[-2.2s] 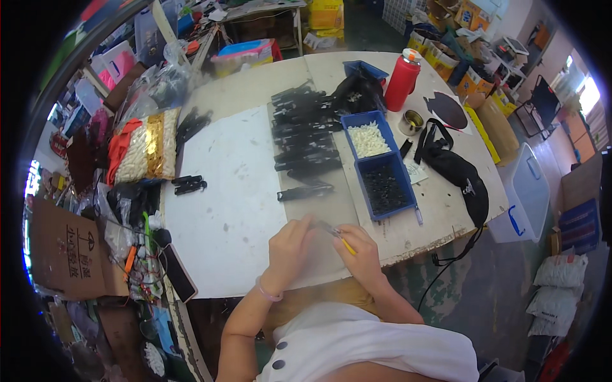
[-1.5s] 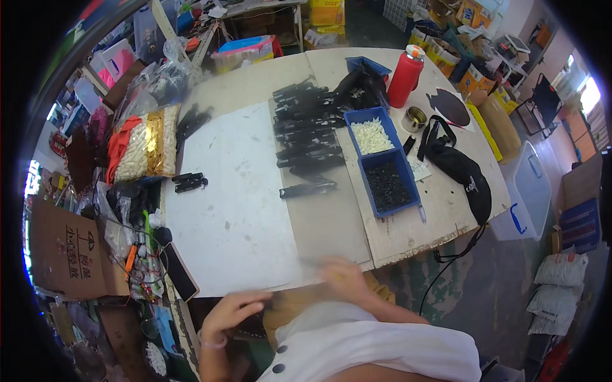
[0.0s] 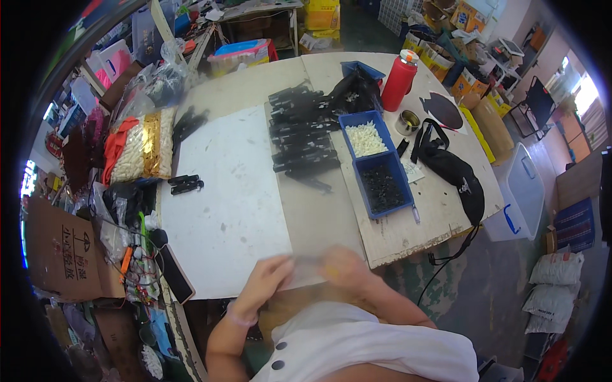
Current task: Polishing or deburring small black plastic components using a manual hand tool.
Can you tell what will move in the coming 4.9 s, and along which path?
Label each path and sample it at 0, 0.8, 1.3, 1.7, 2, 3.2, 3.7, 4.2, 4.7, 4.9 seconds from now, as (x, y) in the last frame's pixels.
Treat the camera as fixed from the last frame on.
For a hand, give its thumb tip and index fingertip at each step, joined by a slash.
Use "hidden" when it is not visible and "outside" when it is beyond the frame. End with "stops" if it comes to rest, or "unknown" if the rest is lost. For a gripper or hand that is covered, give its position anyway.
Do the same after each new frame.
yellow-handled hand tool: (323, 266) (360, 244) (339, 235) (306, 286) (334, 252) (336, 234) (332, 244) (326, 257) (332, 256) (351, 247)
black plastic component: (309, 181) (292, 182) (290, 231) (282, 289) hidden hidden hidden hidden hidden hidden
black plastic component: hidden hidden hidden hidden hidden (301, 221) (276, 241) (286, 252) hidden hidden
left hand: (291, 264)/(297, 269) (319, 198)/(322, 185) (313, 222)/(310, 211) (274, 296)/(283, 299) (274, 265)/(278, 260) (305, 225)/(302, 213) (298, 229)/(296, 218) (293, 251)/(293, 244) (256, 320)/(255, 314) (304, 238)/(306, 221)
right hand: (316, 270)/(323, 264) (354, 245)/(349, 251) (332, 236)/(335, 232) (305, 292)/(312, 286) (327, 259)/(329, 253) (331, 240)/(333, 235) (327, 246)/(330, 242) (316, 262)/(324, 254) (326, 260)/(328, 260) (344, 250)/(345, 254)

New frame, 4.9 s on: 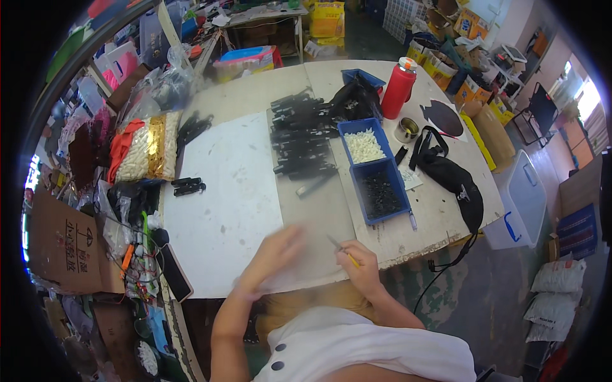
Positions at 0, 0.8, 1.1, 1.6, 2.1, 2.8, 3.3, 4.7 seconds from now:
yellow-handled hand tool: (345, 253) (333, 233) (332, 233) (313, 285) (340, 237) (341, 236) (324, 249) (331, 257)
black plastic component: (315, 184) (297, 218) (299, 222) (286, 292) hidden hidden hidden hidden
black plastic component: hidden (314, 203) (314, 203) (314, 203) (314, 203) (284, 213) (282, 243) hidden
left hand: (301, 243)/(302, 227) (303, 222)/(296, 200) (304, 221)/(304, 211) (283, 290)/(289, 298) (303, 248)/(305, 229) (297, 220)/(291, 208) (291, 239)/(291, 226) (253, 303)/(263, 286)
right hand: (338, 256)/(339, 259) (328, 238)/(332, 231) (326, 236)/(332, 231) (310, 290)/(314, 284) (336, 246)/(337, 256) (337, 241)/(338, 243) (320, 252)/(324, 247) (325, 264)/(328, 263)

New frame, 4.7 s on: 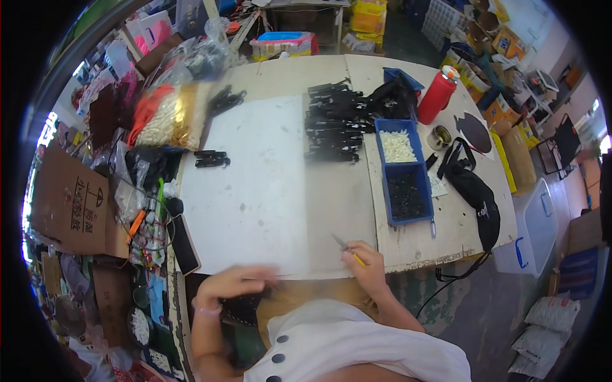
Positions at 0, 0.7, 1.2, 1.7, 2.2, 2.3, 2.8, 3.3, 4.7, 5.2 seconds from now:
yellow-handled hand tool: (349, 251) (366, 239) (352, 240) (344, 263) (342, 261) (354, 255) (364, 241) (333, 279) (344, 242) (315, 265)
black plastic component: hidden (329, 201) (318, 231) (316, 255) hidden hidden hidden hidden hidden hidden
black plastic component: hidden (329, 190) (329, 190) (329, 190) (329, 190) (329, 190) (329, 223) (302, 283) hidden hidden
black plastic component: hidden hidden (337, 178) (337, 178) (337, 178) (337, 178) (337, 178) (337, 178) (311, 230) (250, 302)
left hand: (263, 286)/(275, 271) (329, 204)/(330, 193) (327, 234)/(327, 220) (313, 252)/(318, 262) (276, 304)/(284, 293) (302, 271)/(309, 251) (336, 224)/(336, 213) (303, 275)/(310, 285) (320, 229)/(319, 220) (252, 306)/(249, 295)
right hand: (342, 257)/(345, 257) (358, 245)/(359, 243) (348, 244)/(353, 240) (335, 266)/(341, 261) (335, 265)/(338, 260) (347, 258)/(349, 255) (360, 244)/(362, 241) (325, 282)/(331, 276) (339, 245)/(342, 241) (312, 275)/(313, 268)

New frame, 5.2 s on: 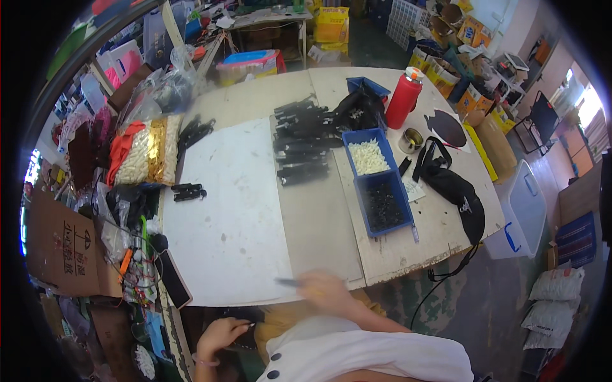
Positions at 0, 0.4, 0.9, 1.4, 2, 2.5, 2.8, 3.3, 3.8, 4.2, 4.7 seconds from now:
yellow-handled hand tool: (302, 285) (327, 260) (325, 264) (328, 257) (338, 249) (338, 259) (324, 259) (316, 284) (352, 258) (355, 260) (328, 269)
pile of black plastic components: (303, 141) (303, 141) (305, 155) (303, 197) (298, 195) stops
black plastic component: hidden hidden hidden hidden hidden (300, 182) (286, 244) (291, 277) hidden hidden hidden
black plastic component: hidden hidden hidden hidden hidden hidden hidden (295, 251) (295, 251) (303, 241) (292, 255)
left hand: (249, 329)/(245, 319) (301, 140)/(297, 124) (320, 120)/(313, 112) (317, 162)/(307, 150) (340, 153)/(331, 147) (295, 157)/(306, 156) (289, 249)/(287, 234) (286, 279)/(290, 280) (256, 309)/(260, 296) (312, 245)/(315, 234) (299, 262)/(296, 251)
right hand: (300, 295)/(301, 287) (322, 266)/(326, 262) (322, 269)/(321, 263) (322, 259)/(323, 256) (335, 247)/(329, 253) (327, 260)/(329, 258) (321, 262)/(323, 253) (311, 287)/(312, 279) (345, 262)/(343, 267) (350, 263)/(352, 261) (320, 275)/(325, 266)

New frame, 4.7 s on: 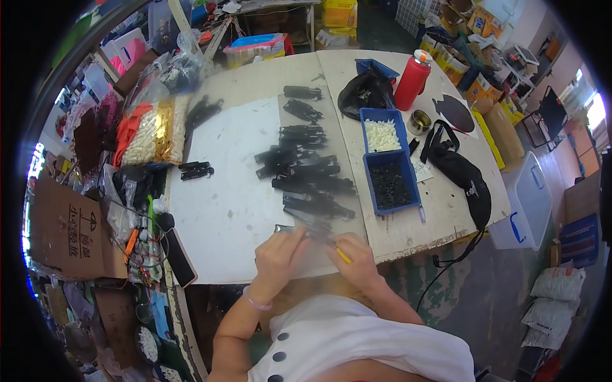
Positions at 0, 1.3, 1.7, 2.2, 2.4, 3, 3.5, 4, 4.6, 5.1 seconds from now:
yellow-handled hand tool: (335, 247) (369, 244) (336, 245) (324, 271) (306, 275) (367, 241) (334, 244) (325, 259) (377, 241) (347, 235)
black plastic component: (308, 223) (288, 242) (304, 236) (297, 268) (249, 311) hidden hidden hidden hidden hidden
black plastic component: (307, 215) (307, 215) (307, 215) (307, 215) (307, 215) (301, 222) (308, 235) (255, 298) hidden hidden
black plastic component: hidden hidden hidden hidden hidden hidden hidden hidden (339, 197) (313, 221)
black plastic component: hidden hidden hidden hidden hidden hidden hidden hidden (304, 215) (318, 217)
left hand: (305, 239)/(303, 228) (317, 244)/(318, 234) (309, 237)/(308, 226) (292, 267)/(299, 275) (264, 295)/(268, 297) (326, 232)/(335, 220) (309, 235)/(307, 227) (260, 306)/(257, 300) (349, 212)/(350, 205) (320, 223)/(319, 210)
right hand: (326, 253)/(332, 245) (363, 245)/(361, 249) (331, 249)/(337, 244) (318, 273)/(324, 269) (304, 281)/(309, 275) (359, 244)/(359, 245) (330, 247)/(336, 245) (321, 267)/(325, 263) (368, 245)/(367, 249) (342, 238)/(344, 236)

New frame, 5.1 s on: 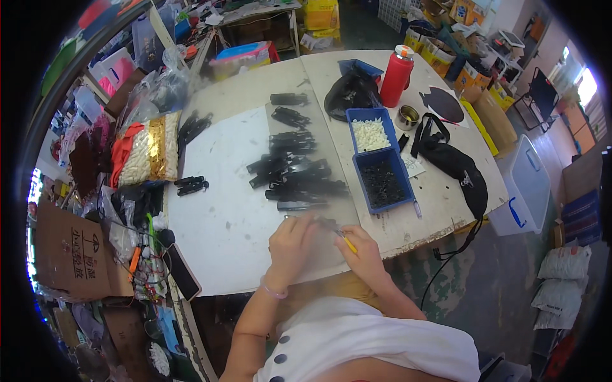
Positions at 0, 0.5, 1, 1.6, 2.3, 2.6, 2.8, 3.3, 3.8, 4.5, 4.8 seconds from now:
yellow-handled hand tool: (343, 237) (334, 265) (347, 242) (352, 236) (329, 251) (299, 285) (320, 258) (367, 241) (337, 235) (309, 286) (333, 253)
black plastic component: (308, 226) (309, 262) hidden hidden hidden hidden hidden hidden hidden hidden hidden
black plastic component: (316, 222) (316, 222) (316, 222) (311, 222) (292, 248) (264, 302) hidden hidden hidden hidden hidden
black plastic component: (302, 205) (302, 205) (302, 205) (302, 205) (302, 205) (302, 205) (302, 205) (298, 210) (295, 229) (281, 289) hidden
black plastic component: hidden hidden hidden hidden hidden hidden hidden (285, 197) (283, 210) stops
left hand: (315, 228)/(313, 215) (302, 263)/(306, 270) (285, 303)/(289, 287) (324, 227)/(323, 211) (302, 244)/(303, 247) (269, 304)/(278, 308) (269, 313)/(271, 302) (324, 207)/(327, 198) (309, 230)/(308, 219) (280, 294)/(289, 298) (266, 311)/(271, 302)
right hand: (339, 241)/(341, 238) (329, 265)/(336, 260) (338, 246)/(334, 248) (350, 241)/(353, 236) (326, 252)/(332, 247) (298, 292)/(302, 283) (315, 268)/(315, 262) (357, 247)/(358, 243) (332, 240)/(336, 237) (308, 291)/(313, 283) (329, 259)/(329, 254)

